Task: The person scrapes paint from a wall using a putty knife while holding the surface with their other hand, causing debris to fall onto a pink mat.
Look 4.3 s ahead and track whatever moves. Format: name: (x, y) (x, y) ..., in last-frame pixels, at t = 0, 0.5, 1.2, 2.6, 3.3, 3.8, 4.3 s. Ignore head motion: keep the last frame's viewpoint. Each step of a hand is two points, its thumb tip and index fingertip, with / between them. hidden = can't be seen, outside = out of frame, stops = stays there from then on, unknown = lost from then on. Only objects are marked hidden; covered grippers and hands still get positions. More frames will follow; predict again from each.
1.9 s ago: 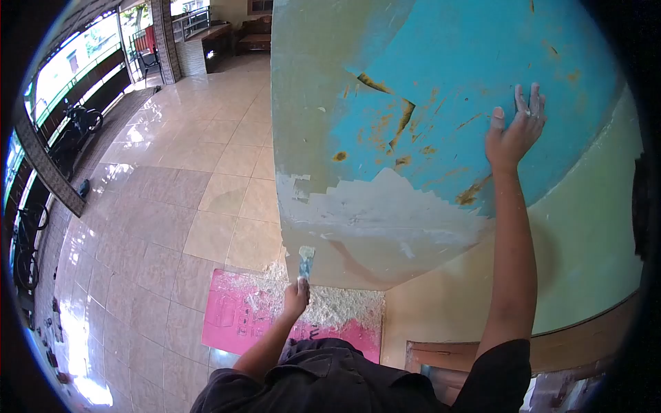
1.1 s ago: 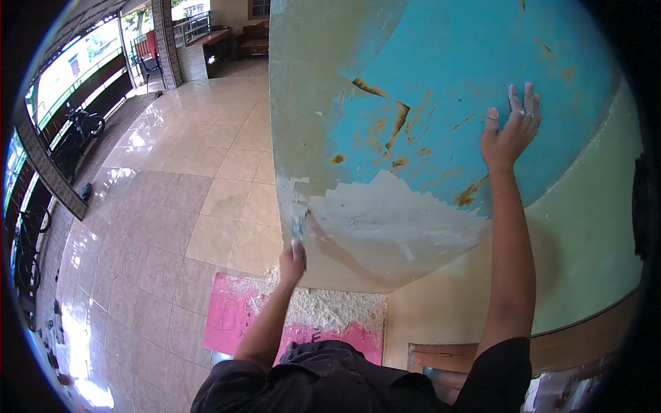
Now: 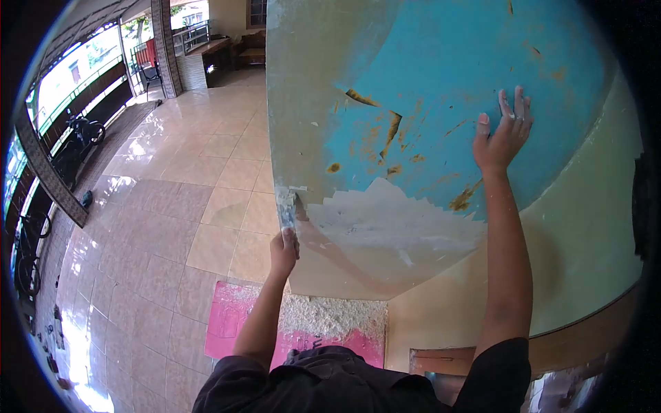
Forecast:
metal putty knife: (287, 218) (284, 218) (289, 184) (309, 186) (290, 192) (294, 180) (295, 213)
left hand: (287, 228)/(295, 242) (282, 228)/(291, 243) (286, 199)/(296, 220) (306, 210)/(295, 205) (289, 214)/(284, 212) (282, 198)/(275, 191) (295, 231)/(294, 228)

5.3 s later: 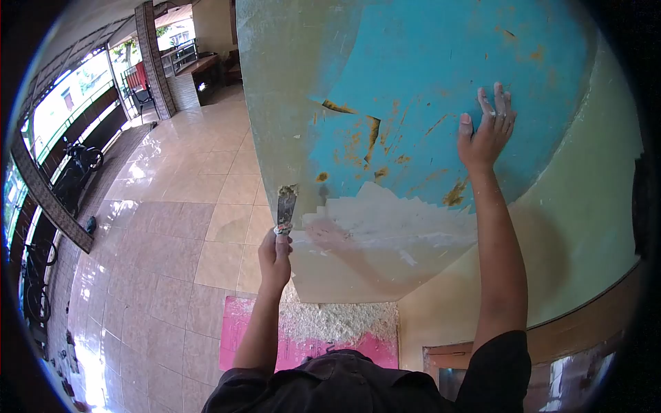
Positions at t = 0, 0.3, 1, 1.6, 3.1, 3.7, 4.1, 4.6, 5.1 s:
metal putty knife: (284, 215) (301, 210) (271, 220) (272, 209) (279, 232) (266, 229) (256, 212) (279, 223) (303, 186)
left hand: (285, 236)/(288, 229) (296, 231)/(291, 220) (278, 238)/(281, 242) (283, 233)/(267, 212) (277, 239)/(284, 243) (260, 229)/(268, 243) (250, 219)/(262, 236) (275, 241)/(273, 237) (302, 203)/(310, 215)

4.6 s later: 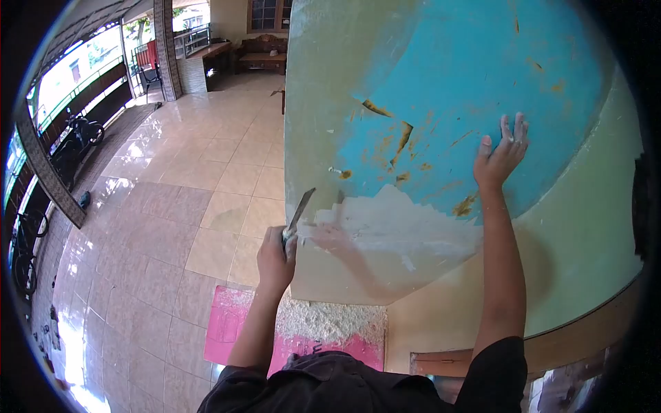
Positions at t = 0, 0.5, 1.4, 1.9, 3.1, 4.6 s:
metal putty knife: (296, 216) (326, 181) (310, 210) (332, 190) (419, 217) (363, 265)
left hand: (292, 234)/(288, 230) (324, 198)/(329, 211) (311, 227)/(305, 222) (332, 207)/(336, 218) (350, 158)/(376, 131) (347, 168)/(367, 147)
right hand: (489, 134)/(504, 114) (490, 136)/(505, 116) (491, 138)/(504, 120) (482, 158)/(498, 139) (411, 241)/(416, 233) (362, 274)/(360, 277)

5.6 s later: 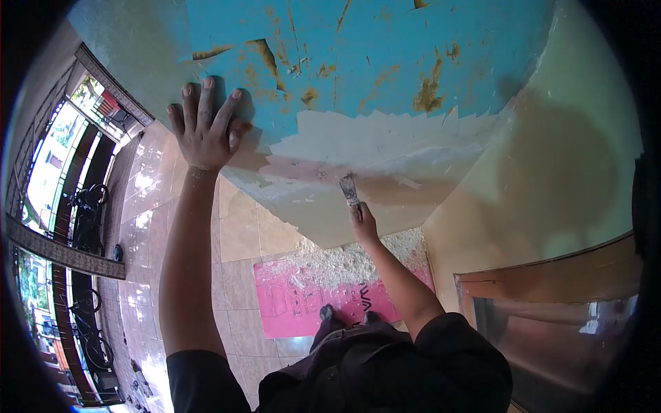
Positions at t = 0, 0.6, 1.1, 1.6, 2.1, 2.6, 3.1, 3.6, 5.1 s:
metal putty knife: (351, 195) (349, 198) (348, 193) (356, 190) (355, 194) (378, 187) (389, 185) (374, 187) (359, 185)
right hand: (352, 209)/(355, 210) (350, 207)/(352, 210) (348, 207)/(347, 211) (356, 202)/(353, 205) (354, 202)/(348, 205) (379, 198)/(379, 203) (390, 196)/(390, 202) (365, 200)/(366, 200) (347, 194)/(344, 198)

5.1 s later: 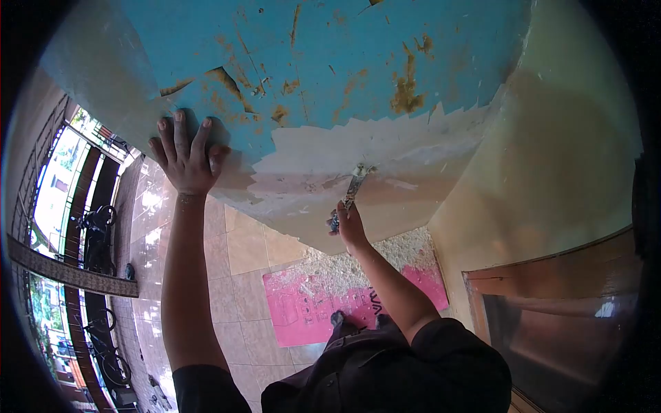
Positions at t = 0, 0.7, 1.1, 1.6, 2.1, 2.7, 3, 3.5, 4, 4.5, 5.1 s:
metal putty knife: (350, 193) (358, 192) (371, 186) (380, 181) (395, 169) (416, 168) (427, 163) (444, 158) (464, 171) (475, 168) (421, 166)
right hand: (339, 203)/(336, 207) (350, 202)/(348, 205) (360, 197)/(355, 202) (372, 188)/(365, 196) (393, 172)/(380, 180) (417, 168)/(401, 176) (427, 161)/(412, 167) (448, 155)/(431, 160) (467, 168)/(455, 177) (460, 184)/(459, 182) (413, 193)/(420, 190)

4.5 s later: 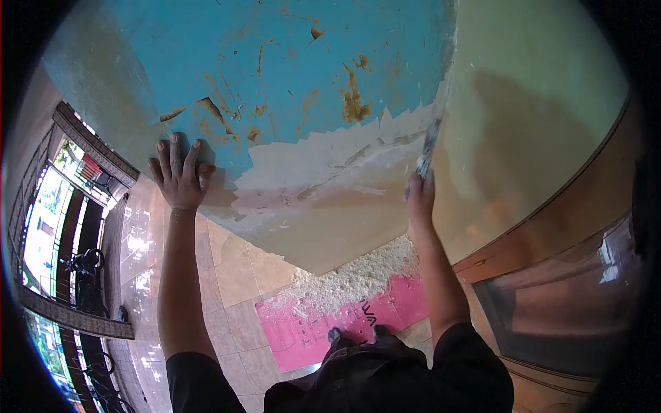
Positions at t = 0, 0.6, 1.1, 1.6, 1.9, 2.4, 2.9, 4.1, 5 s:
metal putty knife: (426, 157) (379, 166) (354, 224) (306, 271) (271, 272) (262, 244) (246, 236) (242, 240) (241, 241)
left hand: (204, 162)/(194, 139) (203, 163)/(195, 140) (293, 261)/(277, 247) (310, 286)/(318, 282) (275, 281)/(282, 281) (265, 250)/(273, 252) (248, 241)/(257, 245) (244, 245)/(254, 248) (245, 255)/(235, 244)
right hand: (414, 173)/(414, 172) (376, 190)/(382, 188) (359, 245)/(362, 238) (314, 285)/(321, 284) (269, 156)/(262, 139) (209, 76)/(189, 52) unknown

